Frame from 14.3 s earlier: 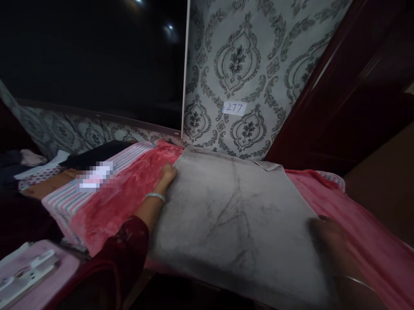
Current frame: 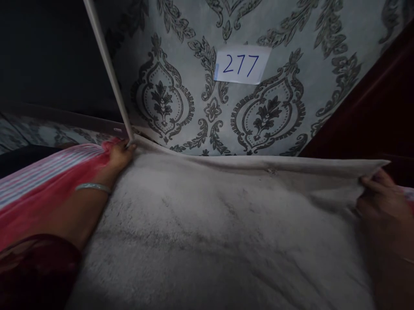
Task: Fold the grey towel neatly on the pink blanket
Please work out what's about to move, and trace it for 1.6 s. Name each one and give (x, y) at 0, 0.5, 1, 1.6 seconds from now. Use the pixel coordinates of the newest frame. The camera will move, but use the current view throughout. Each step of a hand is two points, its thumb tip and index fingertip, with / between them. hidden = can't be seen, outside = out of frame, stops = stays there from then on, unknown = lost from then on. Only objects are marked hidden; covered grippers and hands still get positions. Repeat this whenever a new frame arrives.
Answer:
grey towel: (226, 241) (224, 240) (219, 236) (215, 234)
left hand: (135, 146)/(133, 143) (147, 148)/(143, 142) (197, 185)/(202, 172) (204, 202)/(213, 185)
right hand: (347, 178)/(348, 163) (334, 177)/(336, 178) unknown

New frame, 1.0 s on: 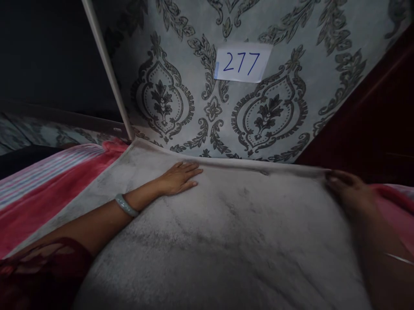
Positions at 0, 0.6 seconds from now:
left hand: (197, 185)/(202, 172) (204, 202)/(213, 185)

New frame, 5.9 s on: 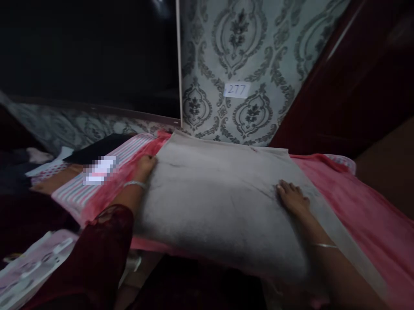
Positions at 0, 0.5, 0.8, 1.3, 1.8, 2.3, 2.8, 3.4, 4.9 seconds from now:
left hand: (155, 158)/(153, 162) (157, 159)/(153, 154) (178, 201)/(180, 183) (179, 208)/(182, 191) (164, 202)/(167, 191) (161, 206)/(160, 190) (158, 205)/(157, 192) (157, 207)/(158, 193) (212, 163)/(209, 156)
right hand: (276, 185)/(277, 180) (246, 198)/(244, 186) (209, 197)/(205, 183) (198, 169)/(196, 162) (173, 187)/(168, 177) (174, 159)/(174, 154) (153, 183)/(147, 176) (157, 158)/(158, 154) (225, 196)/(223, 183)

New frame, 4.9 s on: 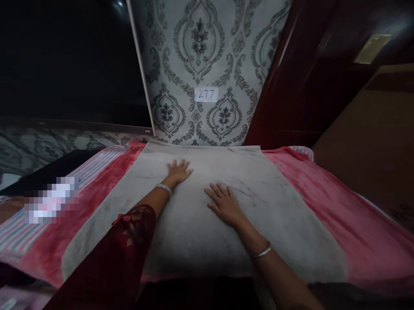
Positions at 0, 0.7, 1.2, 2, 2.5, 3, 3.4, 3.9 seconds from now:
left hand: (192, 170)/(189, 163) (207, 161)/(200, 155) (222, 167)/(217, 161) stops
right hand: (208, 204)/(204, 190) (222, 191)/(222, 183) (229, 189)/(225, 185) (263, 171)/(265, 166) (246, 169)/(244, 162) (236, 161)/(234, 155) (249, 154)/(249, 150) (246, 175)/(245, 167)

